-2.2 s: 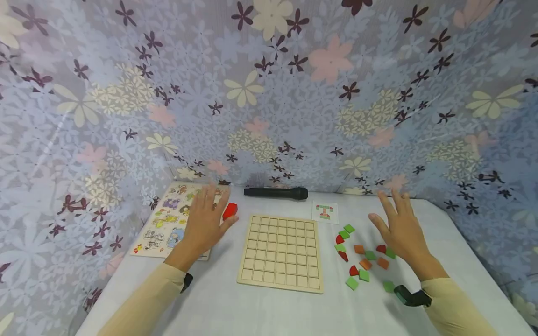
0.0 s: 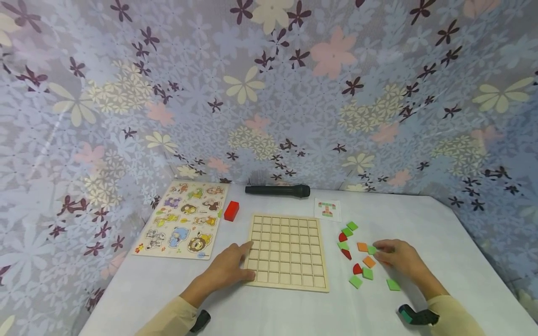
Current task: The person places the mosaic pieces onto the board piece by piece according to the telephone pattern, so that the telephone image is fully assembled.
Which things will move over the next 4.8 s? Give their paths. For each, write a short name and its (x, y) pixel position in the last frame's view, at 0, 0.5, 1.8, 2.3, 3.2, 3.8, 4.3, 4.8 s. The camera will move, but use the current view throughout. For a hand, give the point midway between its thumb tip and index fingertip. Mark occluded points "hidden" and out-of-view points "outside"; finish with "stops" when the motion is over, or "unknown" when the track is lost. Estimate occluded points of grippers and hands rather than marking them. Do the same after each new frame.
green square tile: (372, 249) (371, 233) (304, 238) stops
red quarter-circle tile: (346, 254) (346, 254) (346, 254) (346, 254) (345, 251) (349, 243) (336, 223) (321, 217)
right hand: (379, 249) (376, 233) (311, 237) (349, 221) (349, 248) (349, 242) (340, 222) (324, 216)

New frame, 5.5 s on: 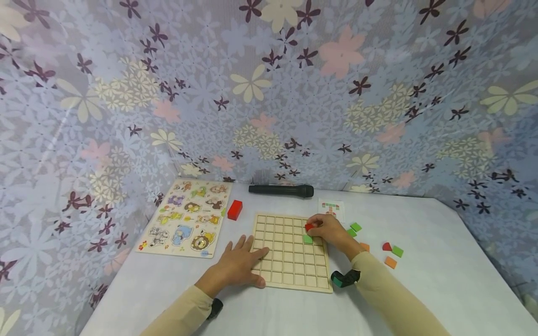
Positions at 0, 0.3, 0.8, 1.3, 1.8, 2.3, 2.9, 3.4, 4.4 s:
green square tile: (356, 227) (356, 227) (356, 227) (356, 227) (356, 227) (355, 226) (346, 214) (305, 221) (297, 229)
right hand: (313, 227) (313, 228) (329, 219) (373, 210) (361, 226) (361, 227) (350, 213) (311, 220) (304, 229)

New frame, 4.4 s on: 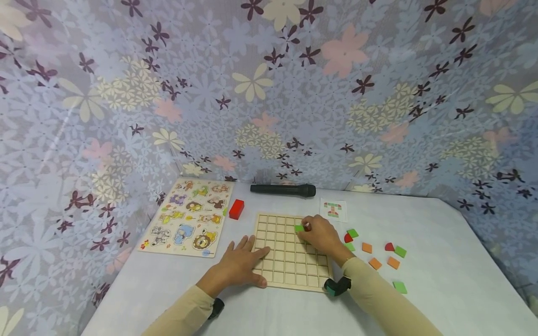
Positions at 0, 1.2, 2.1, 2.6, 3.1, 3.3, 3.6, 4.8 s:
green square tile: (353, 233) (353, 233) (352, 225) (340, 212) (312, 208) (297, 217) (290, 228) (290, 229)
right hand: (306, 229) (362, 226) (358, 228) (346, 212) (319, 209) (305, 216) (297, 227) (341, 211)

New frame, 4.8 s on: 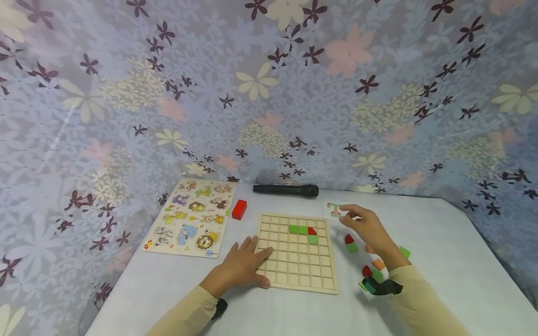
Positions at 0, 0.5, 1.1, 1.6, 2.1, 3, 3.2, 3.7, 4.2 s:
green square tile: (405, 252) (405, 252) (405, 252) (405, 252) (406, 245) (331, 209) (311, 210) (287, 223) (283, 228)
right hand: (344, 212) (401, 223) (415, 246) (414, 251) (413, 242) (338, 209) (319, 210) (295, 222) (292, 227)

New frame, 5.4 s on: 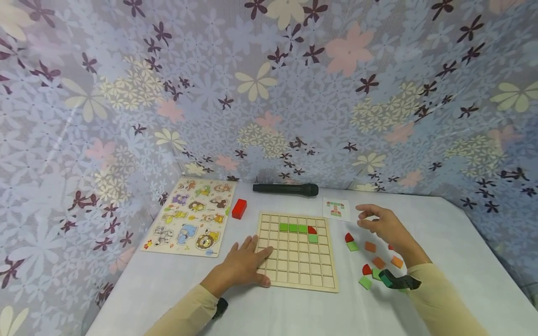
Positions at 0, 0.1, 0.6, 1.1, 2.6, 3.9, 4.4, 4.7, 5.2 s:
red quarter-circle tile: (349, 238) (349, 238) (349, 238) (347, 235) (280, 208) (274, 227) stops
right hand: (360, 214) (359, 221) (354, 233) (353, 233) (288, 208) (291, 215) (364, 216) (361, 239) (354, 250)

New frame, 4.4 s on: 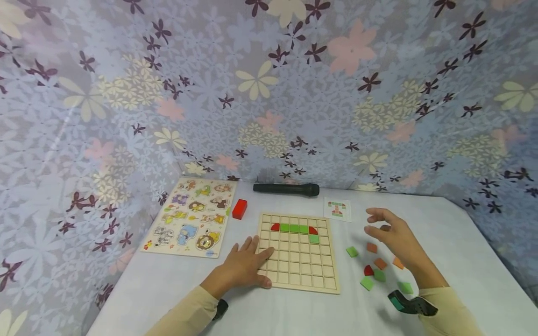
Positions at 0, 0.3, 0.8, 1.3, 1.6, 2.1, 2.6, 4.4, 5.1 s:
green square tile: (352, 252) (352, 252) (352, 251) (354, 246) (352, 225) (314, 210) (282, 219) (274, 236) (274, 236)
right hand: (366, 217) (363, 240) (356, 250) (359, 246) (355, 224) (317, 208) (290, 219) (384, 230) (377, 246)

